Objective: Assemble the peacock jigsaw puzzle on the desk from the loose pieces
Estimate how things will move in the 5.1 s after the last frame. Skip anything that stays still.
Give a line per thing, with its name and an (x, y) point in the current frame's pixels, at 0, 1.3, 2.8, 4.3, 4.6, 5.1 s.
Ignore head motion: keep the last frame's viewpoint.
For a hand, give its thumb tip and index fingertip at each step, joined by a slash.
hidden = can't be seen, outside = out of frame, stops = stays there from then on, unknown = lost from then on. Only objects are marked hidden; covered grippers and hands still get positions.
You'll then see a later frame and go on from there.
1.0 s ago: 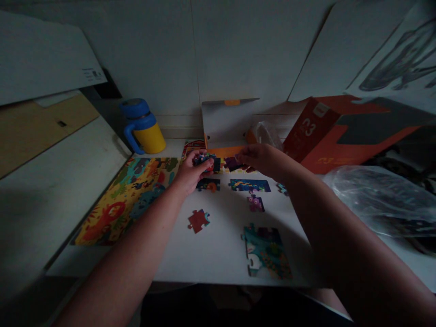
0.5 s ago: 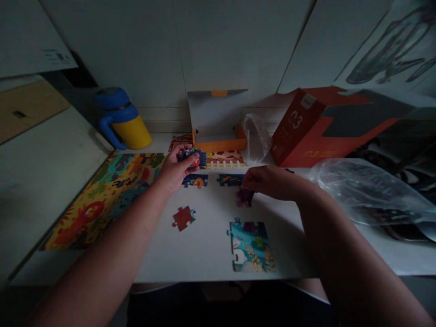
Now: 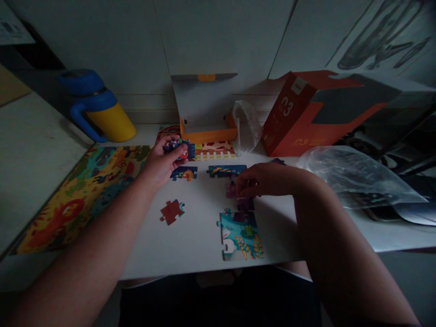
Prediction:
pink-purple puzzle piece: (232, 190) (234, 190) (239, 197) (242, 194) (244, 192) (247, 186)
teal assembled puzzle section: (240, 235) (240, 235) (240, 235) (232, 245) (234, 238) (240, 228)
right hand: (241, 199)/(239, 197) (233, 196)/(236, 186) (244, 189)/(252, 183) (239, 240)/(236, 206) (242, 266)/(229, 243) (252, 252)/(238, 234)

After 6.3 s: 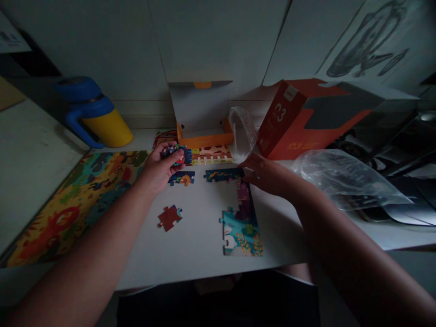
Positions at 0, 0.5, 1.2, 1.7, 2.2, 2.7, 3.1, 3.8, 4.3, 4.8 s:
right hand: (244, 177)/(239, 168) (245, 179)/(241, 170) (246, 178)/(241, 167) (246, 180)/(243, 169) (245, 179)/(241, 168) (248, 181)/(244, 169) (248, 181)/(245, 172) stops

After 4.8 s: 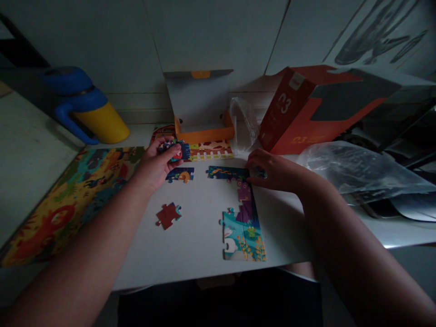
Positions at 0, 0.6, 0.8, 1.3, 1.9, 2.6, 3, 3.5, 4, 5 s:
stack of puzzle pieces: (173, 150) (173, 150) (173, 150) (173, 149) (172, 149) (180, 154) (189, 160) (171, 146) (158, 142) (162, 144)
teal assembled puzzle section: (243, 237) (243, 237) (243, 237) (243, 237) (238, 234) (246, 229) stops
blue puzzle strip with yellow streaks: (228, 173) (228, 173) (228, 173) (227, 173) (219, 170) stops
navy piece with red figure: hidden hidden hidden hidden hidden hidden (202, 164) (217, 159) (208, 178) (249, 178)
left hand: (181, 148)/(172, 141) (180, 147)/(172, 140) (181, 147)/(172, 140) (180, 147)/(171, 140) (179, 147)/(170, 139) (189, 152)/(180, 143) (202, 163)/(195, 148) (180, 145)/(169, 135) (165, 137)/(153, 133) (169, 141)/(157, 135)
right hand: (249, 180)/(246, 170) (247, 179)/(243, 170) (247, 179)/(243, 170) (248, 179)/(243, 168) (254, 257)/(235, 217) (223, 170)/(219, 158) (206, 165)/(213, 167) (216, 162)/(220, 150) (209, 179)/(214, 180) (263, 171)/(268, 164)

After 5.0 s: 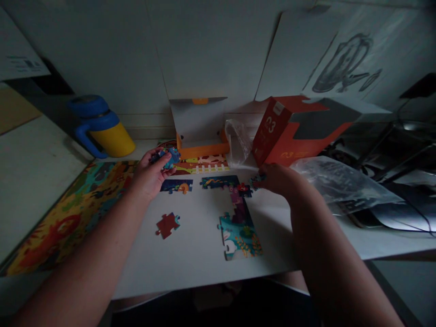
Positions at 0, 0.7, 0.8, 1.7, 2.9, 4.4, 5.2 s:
stack of puzzle pieces: (166, 159) (166, 159) (167, 159) (167, 159) (150, 153) (159, 157) (149, 154)
navy piece with red figure: (244, 190) (244, 190) (244, 190) (244, 190) (246, 193) (197, 220) (198, 219)
navy and purple puzzle piece: hidden hidden hidden (269, 171) (253, 183) (195, 205) (197, 206)
turquoise feather-pattern pieces: (258, 181) (275, 203) stops
left hand: (172, 156)/(162, 151) (172, 156)/(164, 151) (172, 156)/(163, 151) (173, 156)/(164, 152) (155, 148)/(146, 147) (164, 150)/(156, 149) (156, 149)/(147, 148)
right hand: (257, 183)/(261, 176) (267, 187)/(270, 188) (264, 178)/(270, 177) (266, 174)/(268, 172) (248, 194)/(249, 188) (194, 201)/(186, 199) (155, 267)/(151, 259)

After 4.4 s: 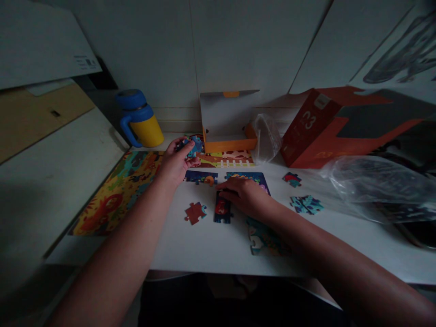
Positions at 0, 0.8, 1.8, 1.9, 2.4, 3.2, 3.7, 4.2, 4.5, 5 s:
stack of puzzle pieces: (190, 147) (181, 144) (156, 153) (158, 156) (166, 165) (170, 168) stops
red-brown puzzle piece: (195, 213) hidden (267, 208) (266, 209) (263, 214) stops
navy piece with red figure: (222, 211) (222, 210) (222, 210) (222, 210) (194, 220) (188, 219) (187, 215) (187, 202) stops
navy and purple puzzle piece: (222, 196) (223, 197) (223, 197) (223, 197) (192, 206) (187, 205) (188, 201) (188, 189) stops
left hand: (196, 141)/(187, 140) (188, 140)/(179, 138) (160, 147)/(152, 145) (163, 151)/(156, 149) (171, 158)/(167, 156) (174, 161)/(170, 159) stops
right hand: (221, 193)/(213, 190) (187, 247)/(182, 240) (260, 209)/(260, 200) (240, 218)/(240, 198) (193, 236)/(190, 210) (188, 234)/(191, 199) (185, 229)/(192, 196) (186, 214)/(192, 183) (187, 212)/(189, 185) (185, 211)/(187, 184)

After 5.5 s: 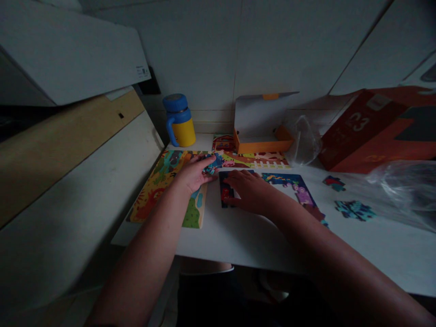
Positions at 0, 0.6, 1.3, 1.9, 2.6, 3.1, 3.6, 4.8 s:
stack of puzzle pieces: (212, 163) (211, 163) (210, 163) (210, 163) (210, 163) (224, 166) (229, 172) (211, 160)
red and teal puzzle piece: (334, 183) (334, 183) (330, 179) (231, 214) (228, 214) stops
light blue puzzle piece: hidden hidden hidden hidden hidden (232, 166) (244, 179) (244, 191)
left hand: (218, 157)/(211, 156) (218, 157)/(211, 155) (217, 157)/(209, 155) (217, 157)/(209, 156) (217, 156)/(209, 156) (232, 163)/(225, 156) (244, 182)/(240, 166) (218, 155)/(209, 150)
right hand: (226, 198)/(224, 184) (254, 173)/(252, 170) (327, 185)/(329, 174) (239, 222)/(230, 219) (236, 224)/(228, 220) (240, 186)/(243, 175) (245, 180)/(251, 178) (248, 186)/(242, 180)

